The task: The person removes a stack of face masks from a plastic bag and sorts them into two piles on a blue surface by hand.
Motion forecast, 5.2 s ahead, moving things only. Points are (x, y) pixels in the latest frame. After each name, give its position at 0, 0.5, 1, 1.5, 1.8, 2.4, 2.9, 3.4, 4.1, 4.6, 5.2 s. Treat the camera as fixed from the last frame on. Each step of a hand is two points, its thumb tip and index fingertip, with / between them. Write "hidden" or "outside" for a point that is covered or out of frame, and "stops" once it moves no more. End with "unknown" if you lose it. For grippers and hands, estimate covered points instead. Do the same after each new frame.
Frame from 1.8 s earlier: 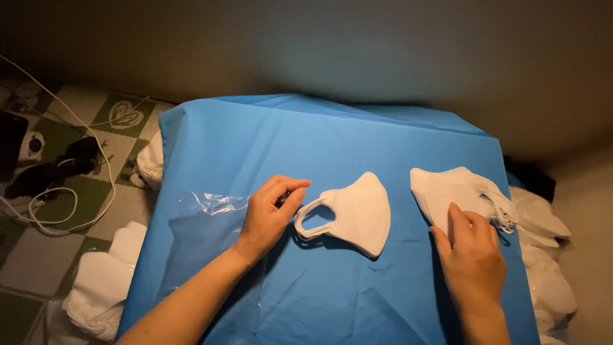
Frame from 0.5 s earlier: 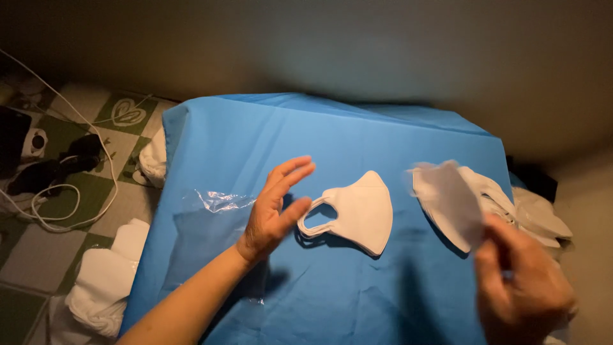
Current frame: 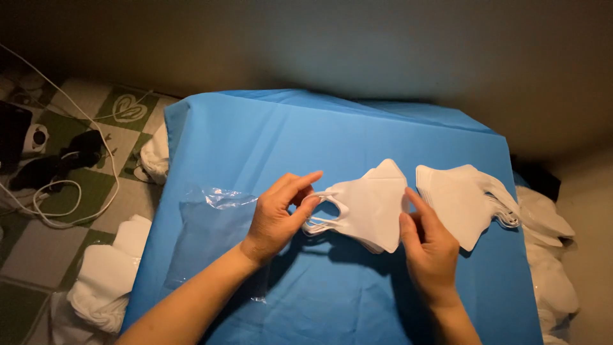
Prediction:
white face mask: (457, 202) (457, 202) (457, 202) (457, 202) (456, 198) (384, 212) (362, 207) stops
white face mask: hidden hidden hidden hidden hidden (456, 199) (456, 199) (456, 199) (456, 199) (457, 198) (476, 198)
left hand: (316, 197)/(320, 174) (315, 199)/(322, 186) (315, 209)/(324, 191) (316, 197)/(318, 181) (306, 187)/(313, 179) (322, 228)/(323, 170) (314, 203)/(322, 188) (309, 205)/(322, 193) (315, 195)/(317, 183) (314, 194)/(317, 184) (313, 197)/(317, 175)
right hand: (404, 218)/(409, 193) (392, 219)/(389, 198) (393, 219)/(386, 201) (437, 229)/(454, 204) (445, 233)/(456, 210) (422, 239)/(435, 204) (388, 225)/(386, 203) (387, 225)/(382, 205) (440, 231)/(455, 205) (445, 233)/(453, 211) (507, 241)/(505, 220)

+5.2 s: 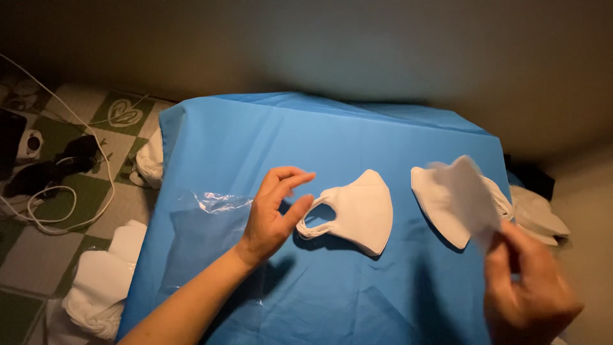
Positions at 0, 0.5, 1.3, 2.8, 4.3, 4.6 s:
white face mask: (469, 199) (368, 210) (360, 210) (360, 211) hidden hidden
white face mask: (441, 206) (441, 206) (441, 206) (449, 199) (357, 209) (360, 210)
left hand: (309, 200)/(313, 178) (318, 210)/(322, 181) (313, 211)/(322, 191) (299, 192)/(309, 182) (309, 209)/(318, 192) (312, 210)/(316, 189)
right hand: (501, 242)/(499, 220) (396, 231)/(408, 199) (387, 229)/(384, 207) (437, 231)/(448, 211) (387, 227)/(382, 207) (390, 226)/(384, 206)

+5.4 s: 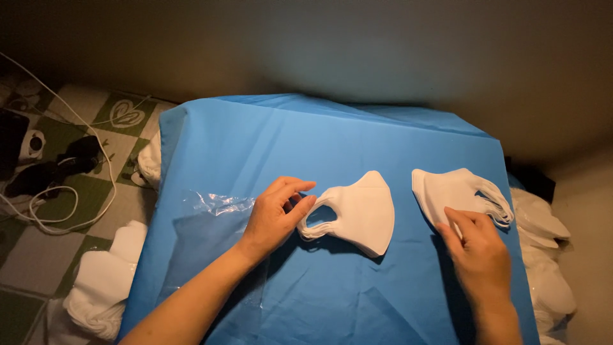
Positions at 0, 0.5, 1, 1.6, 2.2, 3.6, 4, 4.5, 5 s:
white face mask: (451, 199) (448, 216) (369, 209) (361, 211) (363, 211) hidden hidden hidden hidden
white face mask: hidden (446, 195) (446, 195) (446, 195) (446, 195) (376, 209) (365, 209) stops
left hand: (311, 199)/(315, 187) (313, 219)/(317, 175) (313, 203)/(318, 182) (310, 210)/(322, 195) (313, 201)/(314, 185) (317, 208)/(322, 182) stops
right hand: (441, 227)/(446, 211) (483, 254)/(480, 236) (400, 225)/(406, 200) (388, 226)/(380, 207) (425, 226)/(443, 200) (410, 230)/(421, 199) (398, 225)/(397, 203) (390, 223)/(385, 206) (408, 223)/(412, 201)

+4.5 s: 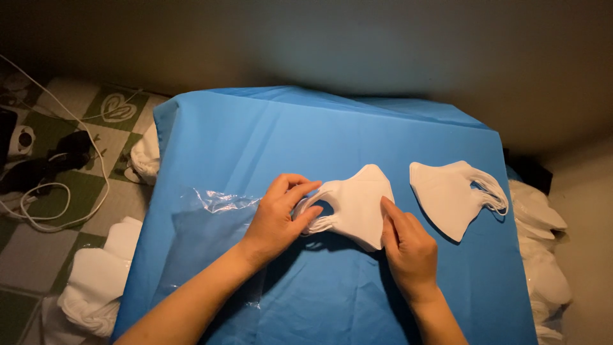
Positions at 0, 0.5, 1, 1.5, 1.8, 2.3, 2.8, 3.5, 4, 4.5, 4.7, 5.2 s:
white face mask: (446, 197) (446, 197) (446, 190) (475, 185) (387, 212) (366, 207) (362, 206) (362, 206) (362, 206) (362, 206) (362, 206) hidden
white face mask: hidden hidden hidden (446, 195) (446, 195) (446, 195) (446, 195) (446, 195) (446, 195) (444, 195) (484, 189) (371, 201)
left hand: (316, 206)/(319, 184) (315, 204)/(316, 183) (309, 194)/(313, 180) (308, 193)/(313, 176) (317, 233)/(315, 169) (312, 201)/(320, 183) (312, 199)/(317, 185) (315, 205)/(316, 182) (300, 189)/(307, 178) (294, 185)/(305, 178) (298, 193)/(308, 175) (310, 198)/(314, 174)
right hand: (389, 218)/(384, 201) (407, 218)/(411, 196) (428, 221)/(439, 199) (494, 221)/(489, 199) (431, 249)/(434, 216) (402, 223)/(402, 197) (394, 220)/(391, 197) (402, 219)/(402, 198) (427, 219)/(438, 198) (464, 216)/(461, 194) (507, 231)/(505, 200) (405, 217)/(414, 186)

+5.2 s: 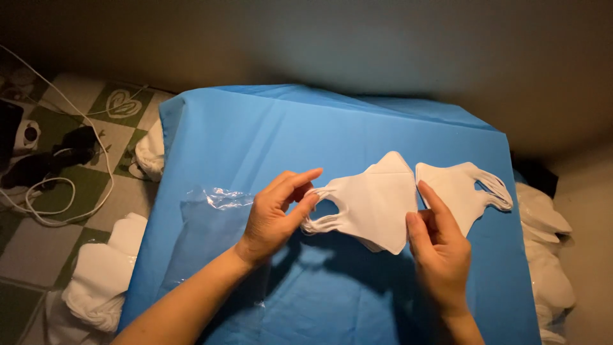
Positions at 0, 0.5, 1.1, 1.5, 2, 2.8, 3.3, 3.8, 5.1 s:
white face mask: (378, 201) (366, 204) (367, 206) (367, 206) (367, 206) hidden hidden hidden hidden
white face mask: (453, 195) (453, 195) (453, 195) (453, 195) (450, 192) (381, 201) (367, 204) stops
white face mask: hidden hidden hidden hidden hidden (450, 196) (450, 196) (450, 196) (472, 185)
right hand: (411, 218)/(420, 186) (396, 218)/(392, 196) (400, 222)/(392, 198) (424, 221)/(443, 196) (458, 214)/(454, 195) (413, 217)/(422, 187) (397, 227)/(385, 198) (400, 222)/(391, 198) (494, 218)/(491, 182)

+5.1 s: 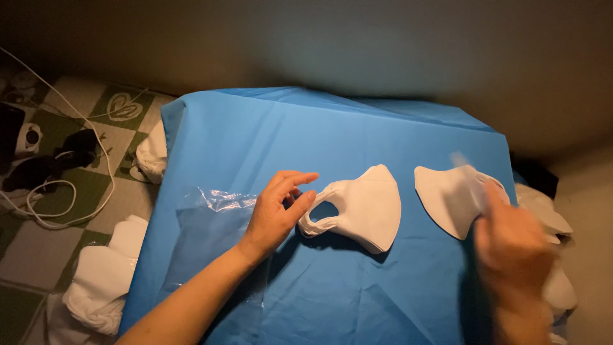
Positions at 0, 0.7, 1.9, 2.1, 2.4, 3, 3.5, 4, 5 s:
white face mask: (471, 187) (381, 202) (378, 202) (371, 207) (368, 207) (368, 206) (368, 206) (368, 206) hidden
white face mask: (443, 199) (443, 199) (443, 199) (443, 199) (443, 199) (443, 199) (443, 199) (444, 190) (371, 199)
left hand: (311, 195)/(317, 179) (309, 205)/(321, 169) (309, 199)/(311, 197) (314, 199)/(316, 191) (315, 207)/(318, 180) (316, 207)/(317, 182) (306, 193)/(312, 175) (304, 192)/(312, 177) (314, 196)/(319, 173)
right hand: (494, 219)/(491, 184) (410, 221)/(423, 186) (408, 222)/(414, 195) (402, 223)/(403, 198) (397, 224)/(391, 202) (416, 221)/(420, 194) (431, 216)/(440, 207) (442, 214)/(442, 201) (402, 218)/(416, 188)

